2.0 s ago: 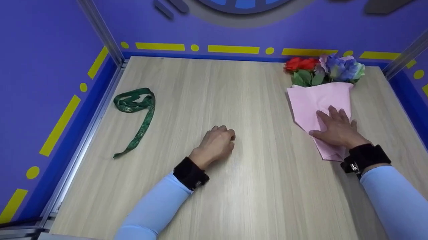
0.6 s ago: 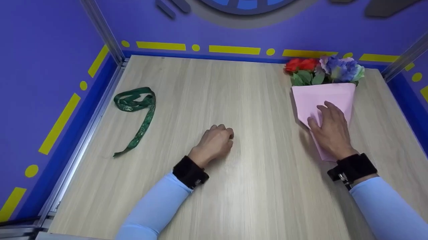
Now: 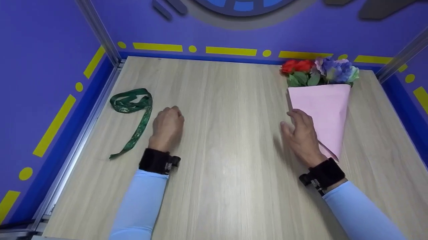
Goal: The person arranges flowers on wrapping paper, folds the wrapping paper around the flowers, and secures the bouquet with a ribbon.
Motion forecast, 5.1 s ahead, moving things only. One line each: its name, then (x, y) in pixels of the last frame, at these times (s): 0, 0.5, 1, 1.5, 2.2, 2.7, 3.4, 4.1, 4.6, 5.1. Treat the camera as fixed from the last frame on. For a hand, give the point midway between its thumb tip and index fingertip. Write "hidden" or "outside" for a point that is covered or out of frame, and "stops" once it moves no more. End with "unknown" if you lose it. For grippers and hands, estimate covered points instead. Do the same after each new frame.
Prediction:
green ribbon: (136, 106) (136, 106) (139, 107) (154, 112) (192, 122) (205, 125) (254, 147) (248, 155) (246, 163) (245, 163)
left hand: (183, 121) (152, 113) (158, 119) (191, 126) (239, 152) (221, 148) (187, 141) (166, 141) (167, 151) (163, 153)
right hand: (288, 121) (282, 125) (280, 127) (269, 130) (243, 155) (255, 158) (282, 156) (304, 164) (323, 173) (344, 168)

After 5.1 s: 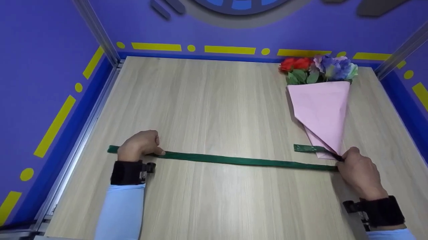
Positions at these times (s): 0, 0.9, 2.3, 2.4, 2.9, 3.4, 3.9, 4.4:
left hand: (163, 153) (154, 152) (178, 155) (178, 155) (192, 154) (197, 155) stops
right hand: (344, 164) (368, 165) (307, 165) (307, 165) (323, 139) (338, 135) (332, 136) (330, 134)

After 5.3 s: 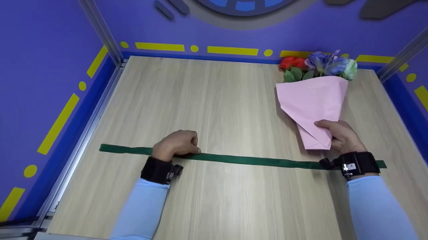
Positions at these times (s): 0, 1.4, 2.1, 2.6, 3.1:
flower bouquet in pink wrapping paper: (314, 97) (269, 101) (255, 105) (250, 99) (250, 98)
left hand: (200, 152) (242, 111) (231, 107) (232, 110) (230, 107)
right hand: (318, 125) (269, 132) (255, 136) (247, 136) (245, 140)

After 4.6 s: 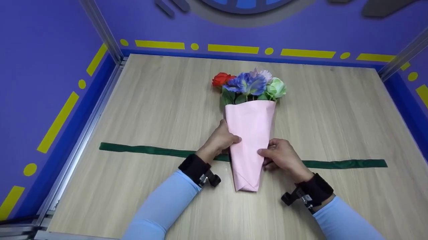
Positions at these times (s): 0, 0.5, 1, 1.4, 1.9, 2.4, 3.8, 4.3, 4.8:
green ribbon: (226, 158) (226, 158) (226, 158) (226, 158) (226, 158) (226, 158) (227, 147) stops
left hand: (235, 131) (236, 130) (234, 130) (234, 130) (227, 142) (184, 154) (191, 126) (194, 121) (189, 119)
right hand: (262, 153) (265, 149) (265, 149) (266, 149) (280, 149) (306, 163) (307, 142) (311, 135) (310, 135)

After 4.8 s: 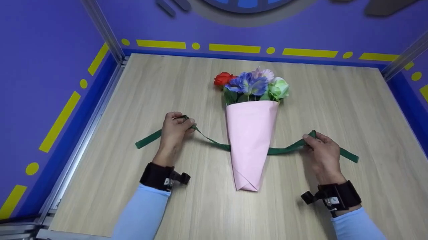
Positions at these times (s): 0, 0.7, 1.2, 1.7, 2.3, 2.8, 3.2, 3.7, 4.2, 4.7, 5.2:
left hand: (190, 120) (194, 133) (200, 125) (199, 123) (203, 128) (205, 130) (200, 124) (193, 122) (196, 122) (200, 122) (208, 128)
right hand: (311, 137) (301, 141) (308, 139) (310, 133) (310, 131) (310, 132) (311, 130) (316, 135) (318, 131) (333, 133) (308, 136)

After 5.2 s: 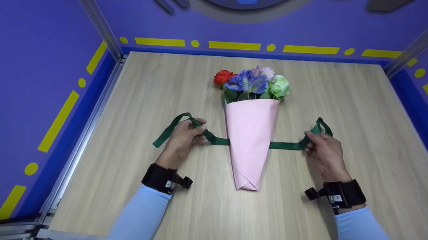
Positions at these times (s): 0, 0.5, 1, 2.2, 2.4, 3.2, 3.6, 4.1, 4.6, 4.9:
green ribbon: (227, 142) (227, 144) (227, 149) (268, 123) (276, 133) (258, 128) (256, 128) (256, 134) stops
left hand: (207, 127) (207, 141) (201, 144) (269, 130) (281, 146) (273, 139) (263, 137) (261, 143) (256, 139) (256, 144)
right hand: (309, 135) (314, 144) (315, 151) (289, 125) (284, 119) (256, 118) (261, 132) (265, 136) (263, 141) (263, 140)

